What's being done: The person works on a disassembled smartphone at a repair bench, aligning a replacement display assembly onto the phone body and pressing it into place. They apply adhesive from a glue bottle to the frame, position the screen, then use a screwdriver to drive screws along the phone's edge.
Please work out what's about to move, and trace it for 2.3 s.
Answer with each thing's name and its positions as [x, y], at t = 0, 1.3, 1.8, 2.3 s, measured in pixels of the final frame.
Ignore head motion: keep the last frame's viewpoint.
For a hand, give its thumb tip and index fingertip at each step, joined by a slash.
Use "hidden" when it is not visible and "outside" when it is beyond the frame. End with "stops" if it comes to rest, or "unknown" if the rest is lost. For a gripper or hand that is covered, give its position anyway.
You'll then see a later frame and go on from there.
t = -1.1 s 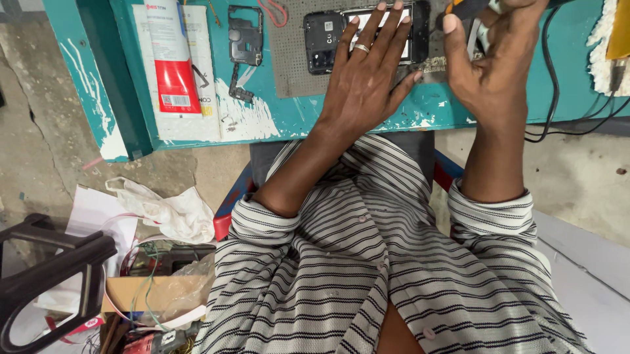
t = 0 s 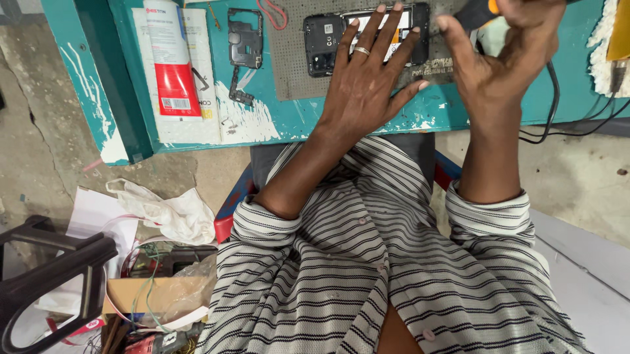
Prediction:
black and orange screwdriver: [480, 11] [476, 12] [466, 13] [479, 19]
left hand: [426, 81]/[413, 29] [431, 87]/[406, 14] stops
right hand: [445, 30]/outside [440, 29]/[492, 8] [444, 26]/[488, 6] [444, 33]/[492, 21]

